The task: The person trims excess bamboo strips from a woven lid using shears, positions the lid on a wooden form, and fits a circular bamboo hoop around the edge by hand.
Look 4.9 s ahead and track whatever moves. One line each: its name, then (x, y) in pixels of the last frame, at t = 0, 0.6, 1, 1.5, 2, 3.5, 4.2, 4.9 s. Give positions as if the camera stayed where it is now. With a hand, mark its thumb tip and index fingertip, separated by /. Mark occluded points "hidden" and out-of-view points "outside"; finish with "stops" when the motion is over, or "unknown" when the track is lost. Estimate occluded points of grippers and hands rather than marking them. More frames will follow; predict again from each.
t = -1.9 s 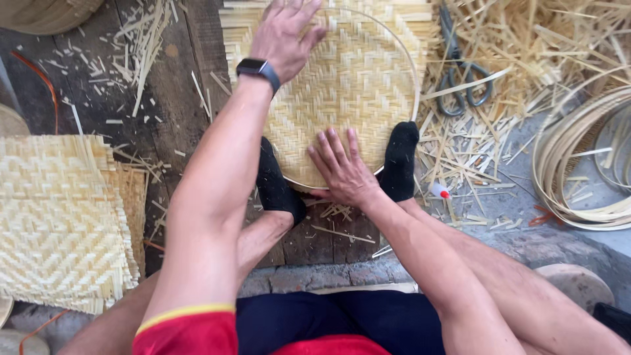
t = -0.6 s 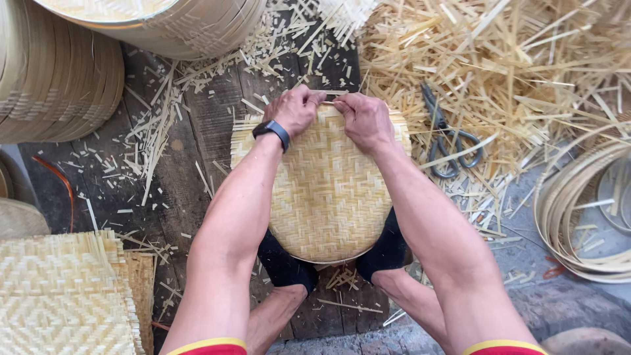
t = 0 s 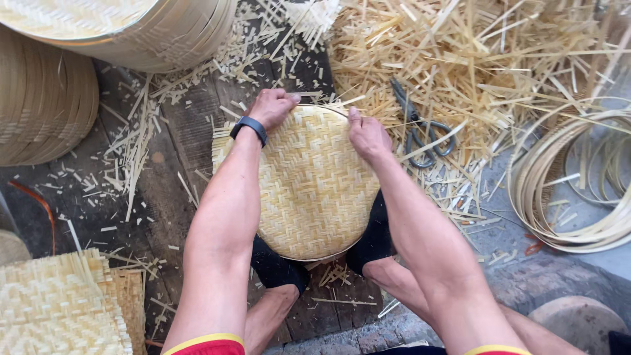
round woven bamboo lid: (311, 181) (313, 185) (301, 175) (300, 190) (306, 202) (306, 202) (295, 192) (305, 195)
dark metal shears: (418, 124) (418, 124) (418, 124) (418, 124) (418, 124) (408, 129) (405, 183) (355, 138)
left hand: (299, 97)/(291, 106) (294, 100)/(288, 112) (240, 120)/(238, 126) (244, 129)/(251, 147) (198, 160)/(220, 173) (296, 179)/(256, 162) (332, 196)/(320, 162) (330, 205)/(321, 164)
right hand: (353, 104)/(357, 129) (351, 108)/(370, 116) (250, 108)/(270, 116) (259, 112)/(272, 106) (483, 179)/(492, 171) (409, 161)/(418, 155) (400, 192)/(419, 182) (372, 147)/(384, 136)

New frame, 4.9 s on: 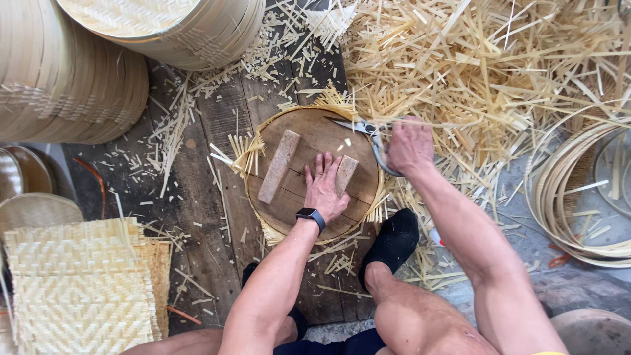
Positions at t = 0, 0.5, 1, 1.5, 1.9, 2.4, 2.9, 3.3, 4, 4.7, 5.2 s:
round woven bamboo lid: (314, 176) (317, 178) (316, 182) (314, 184) (311, 187) (308, 181) (306, 183) (306, 180) (304, 181) (301, 178) (301, 173)
round wooden form: (314, 176) (315, 178) (314, 182) (312, 186) (310, 189) (308, 184) (307, 186) (307, 183) (307, 183) (304, 181) (304, 176)
dark metal shears: (375, 136) (379, 141) (385, 145) (372, 143) (366, 142) (367, 138) (368, 142) (361, 137) (381, 141) (364, 133) (361, 129)
left hand: (345, 197)/(338, 157) (336, 212)/(346, 174) (326, 225)/(345, 191) (329, 138)/(278, 175) (341, 151)/(280, 168) (352, 166)/(287, 158) (359, 187)/(298, 153) (357, 198)/(306, 152) (344, 211)/(326, 160) (336, 211)/(343, 169) (326, 216)/(346, 182)
right hand: (390, 144)/(402, 134) (394, 145)/(401, 140) (398, 147)/(411, 148) (388, 150)/(402, 141) (384, 153)/(397, 137) (383, 144)/(389, 130) (381, 141)/(397, 144) (381, 137)/(392, 139) (401, 140)/(412, 141) (373, 141)/(393, 125) (379, 135)/(396, 123)

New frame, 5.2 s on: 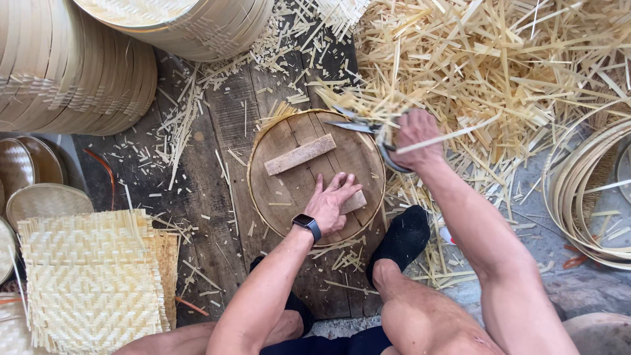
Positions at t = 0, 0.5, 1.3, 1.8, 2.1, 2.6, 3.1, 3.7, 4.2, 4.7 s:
round woven bamboo lid: (317, 177) (319, 175) (316, 173) (318, 176) (316, 179) (318, 183) (319, 188) (319, 197) stops
round wooden form: (317, 177) (319, 175) (316, 173) (318, 176) (316, 179) (318, 183) (319, 188) (319, 197) stops
dark metal shears: (377, 132) (384, 142) (392, 143) (391, 142) (370, 136) (371, 134) (373, 141) (380, 151) (375, 149) (375, 149)
left hand: (338, 219)/(359, 185) (336, 223)/(355, 198) (347, 174)/(335, 150) (310, 202)/(299, 180) (310, 203)/(302, 180) (303, 205)/(303, 180) (295, 206)/(306, 182) (293, 205)/(313, 185) (345, 227)/(341, 178) (339, 235)/(347, 187)
right hand: (395, 139)/(413, 127) (396, 156)/(425, 133) (414, 150)/(424, 150) (403, 146)/(420, 147) (384, 144)/(408, 131) (389, 142)/(408, 132) (396, 143)/(404, 125) (400, 157)/(411, 148) (397, 157)/(410, 142) (396, 157)/(406, 146)

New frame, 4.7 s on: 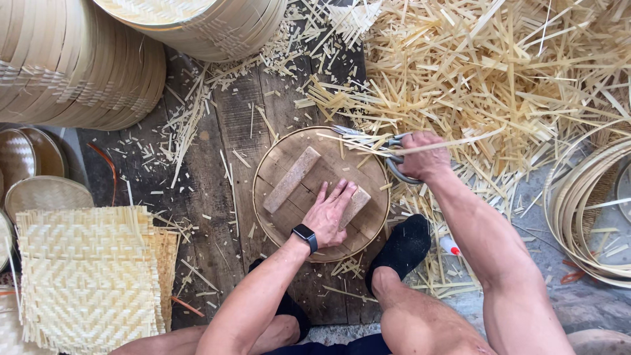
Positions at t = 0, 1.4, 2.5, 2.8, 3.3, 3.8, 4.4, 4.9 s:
round woven bamboo lid: (320, 194) (316, 189) (332, 172) (327, 162) (324, 156) (327, 160) (309, 135) (336, 142)
round wooden form: (320, 194) (339, 184) (315, 195) (329, 188) (340, 183) (335, 199) (330, 244) (376, 350)
dark metal shears: (383, 147) (460, 144) stops
left hand: (343, 232)/(353, 185) (275, 144)/(270, 138) (276, 196)/(265, 204) (297, 221)/(295, 221) (308, 221)/(309, 226) (286, 207)/(280, 209) (281, 212)/(251, 179) (287, 187)/(282, 153)
right hand: (400, 155)/(411, 144) (377, 196)/(383, 196) (392, 176)/(397, 180) (388, 188)/(394, 189) (385, 189)/(390, 192) (381, 183)/(397, 174) (323, 177)/(322, 154) (346, 181)/(338, 162)

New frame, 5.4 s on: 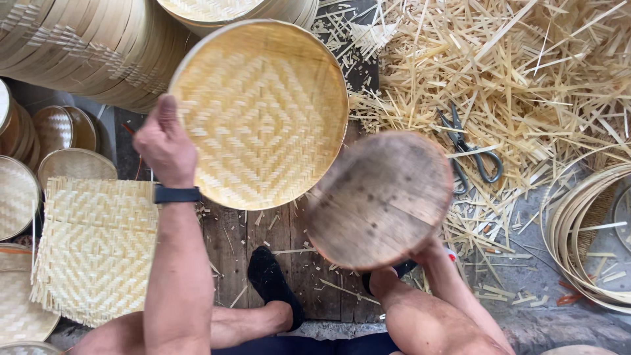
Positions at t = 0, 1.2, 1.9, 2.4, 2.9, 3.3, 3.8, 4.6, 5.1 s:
round woven bamboo lid: (259, 114) (334, 147) (353, 148) (352, 36) outside outside outside stops
round wooden form: (379, 200) hidden (323, 156) stops
square woven bamboo mat: (101, 250) (101, 250) (101, 250) (101, 250) (101, 250) (101, 250) (101, 250) (71, 296) (81, 286)
left hand: (170, 100)/(185, 114) (375, 214)/(380, 192) (336, 231)/(347, 213) (281, 111)/(291, 101) (216, 23)/(233, 14) (221, 32)/(237, 16) (208, 101)/(206, 69) (140, 297)/(140, 293) (168, 286)/(140, 280)
right hand: (404, 224)/(391, 208) (395, 213)/(395, 213) (420, 162)/(421, 171) (385, 228)/(389, 233) (386, 225)/(389, 227) (384, 222)/(388, 225) (392, 222)/(395, 228) (401, 214)/(404, 219) (401, 212)/(402, 217)

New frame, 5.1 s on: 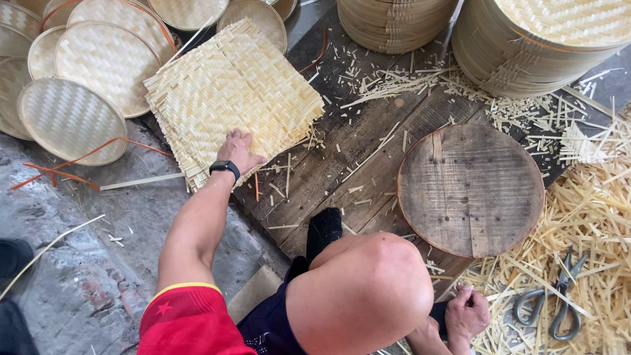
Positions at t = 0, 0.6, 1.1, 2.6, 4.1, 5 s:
square woven bamboo mat: (232, 102) (299, 19) (480, 217) (521, 212) (492, 215) (492, 215)
thin bamboo hoop: hidden hidden hidden hidden outside (565, 260)
left hand: (262, 160)/(249, 136) (234, 58)/(250, 55) (383, 238)/(398, 228) (448, 213)/(446, 212) (416, 172)/(419, 139) (520, 132)/(494, 156)
right hand: (467, 285)/(461, 289) (468, 288)/(462, 293) (508, 274)/(508, 267) (447, 225)/(471, 207) outside outside

